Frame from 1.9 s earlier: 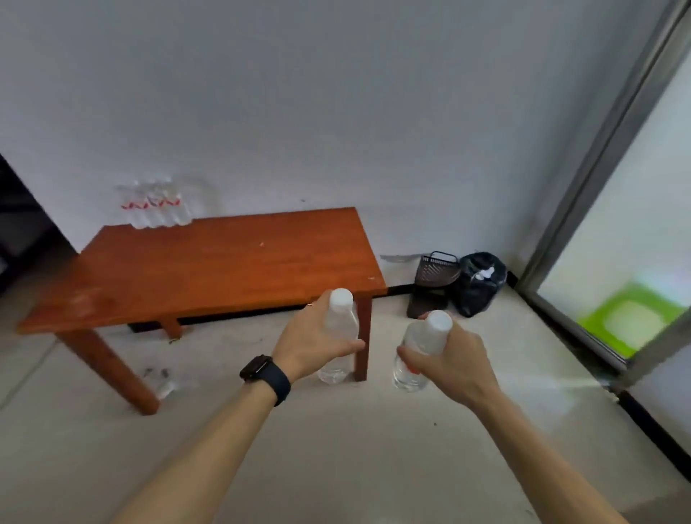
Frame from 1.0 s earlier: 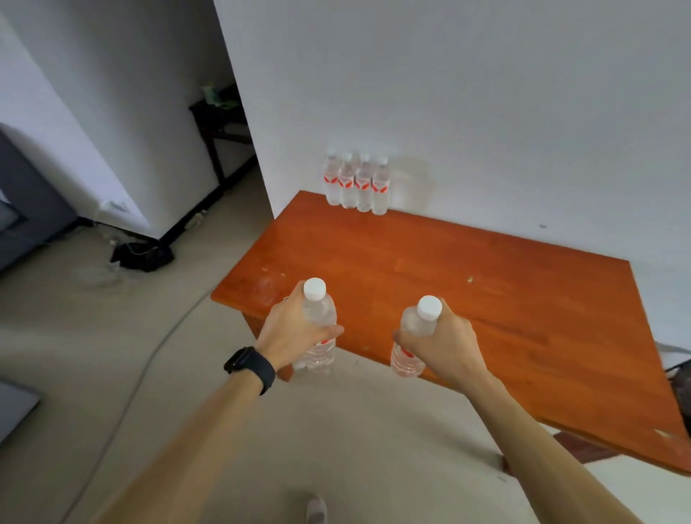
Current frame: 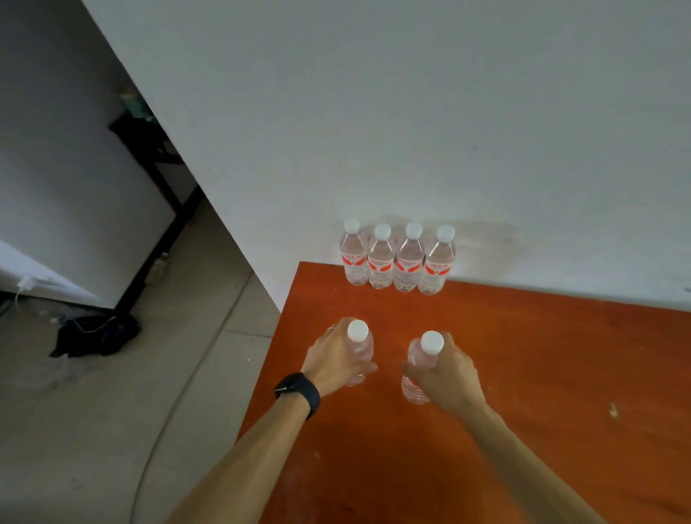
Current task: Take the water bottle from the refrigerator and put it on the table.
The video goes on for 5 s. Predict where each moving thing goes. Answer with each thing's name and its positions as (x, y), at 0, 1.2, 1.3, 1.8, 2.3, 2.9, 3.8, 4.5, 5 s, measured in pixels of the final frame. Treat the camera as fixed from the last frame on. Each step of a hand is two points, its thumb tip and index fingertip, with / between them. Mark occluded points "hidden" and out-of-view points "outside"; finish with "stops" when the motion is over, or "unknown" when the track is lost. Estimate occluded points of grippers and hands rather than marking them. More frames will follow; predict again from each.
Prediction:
clear water bottle with red label: (357, 351) (350, 272) (350, 271) (349, 272) (348, 276) (348, 276) hidden hidden hidden
clear water bottle with red label: (422, 366) (379, 277) (379, 275) (378, 274) (376, 280) (376, 280) hidden hidden hidden
left hand: (381, 363)/(361, 323) (358, 282)/(347, 255) (359, 280)/(348, 254) (360, 283)/(345, 258) (351, 309)/(347, 296) outside unknown
right hand: (398, 363)/(428, 334) (365, 287)/(388, 267) (365, 285)/(387, 264) (363, 284)/(389, 261) (398, 315)/(403, 305) outside unknown

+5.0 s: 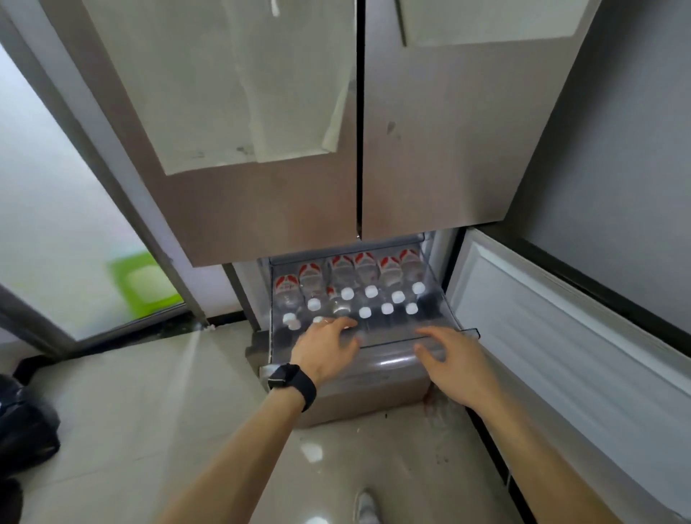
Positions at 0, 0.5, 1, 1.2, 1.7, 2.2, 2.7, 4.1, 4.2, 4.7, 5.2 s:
clear water bottle with red label: (391, 276) (391, 276) (390, 279) (389, 285) (366, 315) (356, 323) (365, 319) outside outside hidden hidden
clear water bottle with red label: (411, 268) (411, 268) (412, 273) (416, 275) (419, 293) (391, 315) (390, 314) outside outside hidden hidden
left hand: (359, 338)/(356, 324) (400, 294)/(391, 300) (397, 287)/(400, 292) (399, 290)/(398, 304) (366, 288)/(348, 285) (362, 313)/(354, 304) (375, 324)/(367, 312) outside outside unknown
right hand: (416, 347)/(414, 331) (415, 284)/(409, 289) (411, 272)/(405, 285) (414, 287)/(411, 294) (434, 279)/(442, 280) (383, 310)/(387, 301) (376, 327)/(378, 314) outside outside unknown

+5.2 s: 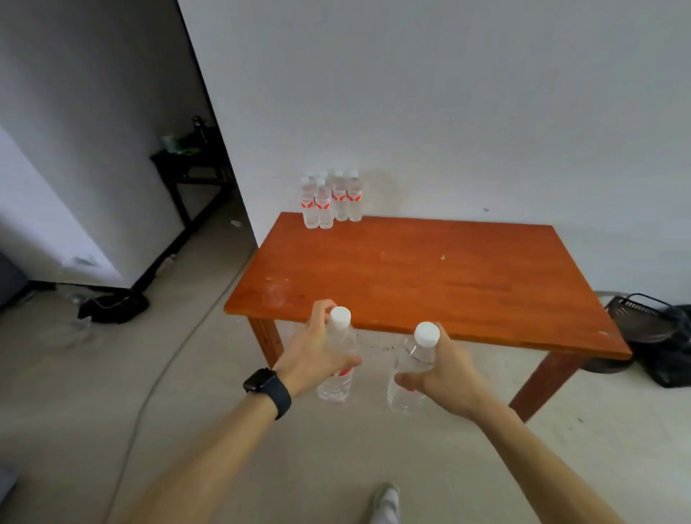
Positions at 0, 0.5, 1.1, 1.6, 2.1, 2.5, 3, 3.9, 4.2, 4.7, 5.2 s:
clear water bottle with red label: (338, 354) (314, 270) (328, 233) (340, 212) (341, 208) (340, 211) (340, 210) (340, 207) (337, 204) (337, 204) hidden
clear water bottle with red label: (413, 367) (363, 265) (352, 229) (354, 202) (353, 202) (353, 202) (353, 202) (353, 202) (353, 202) (353, 202) hidden
left hand: (360, 357)/(339, 308) (327, 259)/(315, 233) (332, 218)/(328, 204) (337, 202)/(331, 190) (341, 194)/(337, 178) (339, 197)/(335, 182) (340, 194)/(336, 182) (338, 189)/(338, 178) (350, 193)/(356, 186) (445, 231)/(456, 225) outside
right hand: (395, 377)/(414, 339) (349, 265)/(365, 244) (340, 228)/(351, 216) (347, 200)/(357, 189) (343, 201)/(357, 193) (344, 201)/(358, 194) (344, 200)/(357, 193) (348, 195)/(360, 194) (367, 194)/(367, 192) (465, 228)/(472, 229) outside

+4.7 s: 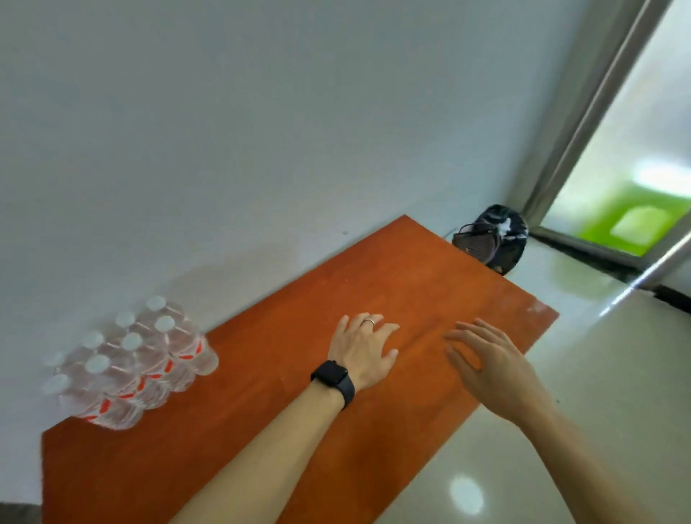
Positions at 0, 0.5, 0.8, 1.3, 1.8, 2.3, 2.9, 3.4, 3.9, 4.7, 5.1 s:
left hand: (397, 346)/(397, 320) outside outside outside outside outside outside outside outside outside outside
right hand: (446, 347)/(442, 332) outside outside outside outside outside outside outside outside outside outside

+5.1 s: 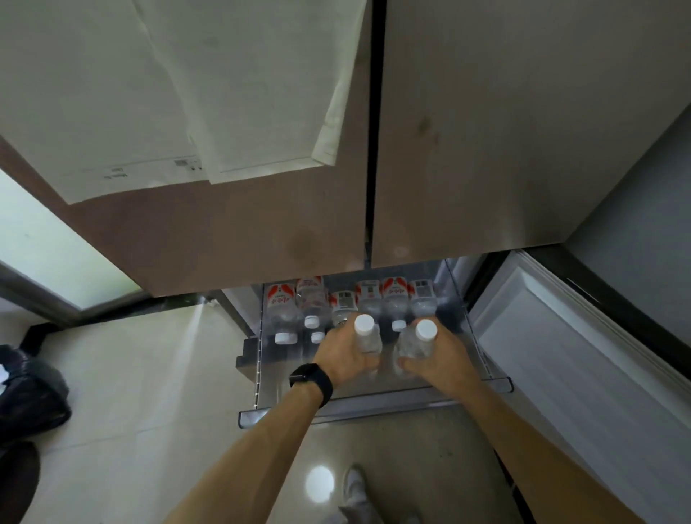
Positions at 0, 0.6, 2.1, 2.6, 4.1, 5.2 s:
clear water bottle with red label: (367, 339) (327, 395) hidden hidden hidden hidden
clear water bottle with red label: (415, 345) (451, 386) hidden hidden hidden hidden
left hand: (377, 357)/(370, 335) (359, 401)/(322, 358) unknown
right hand: (398, 364)/(408, 345) (432, 410)/(449, 354) unknown

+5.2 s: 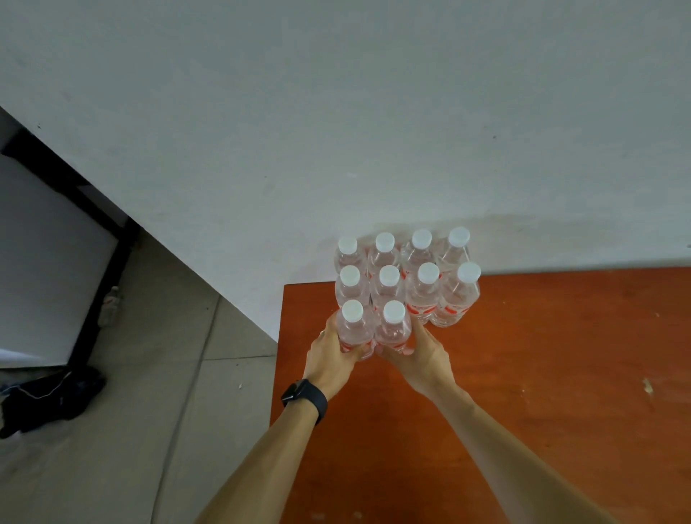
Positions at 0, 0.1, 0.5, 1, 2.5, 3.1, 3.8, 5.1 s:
left hand: (370, 343)/(345, 308) (372, 344)/(345, 311) (363, 387)/(342, 355) (622, 520)/(603, 476) unknown
right hand: (375, 346)/(401, 305) (375, 345)/(401, 304) (407, 382)/(423, 342) outside unknown

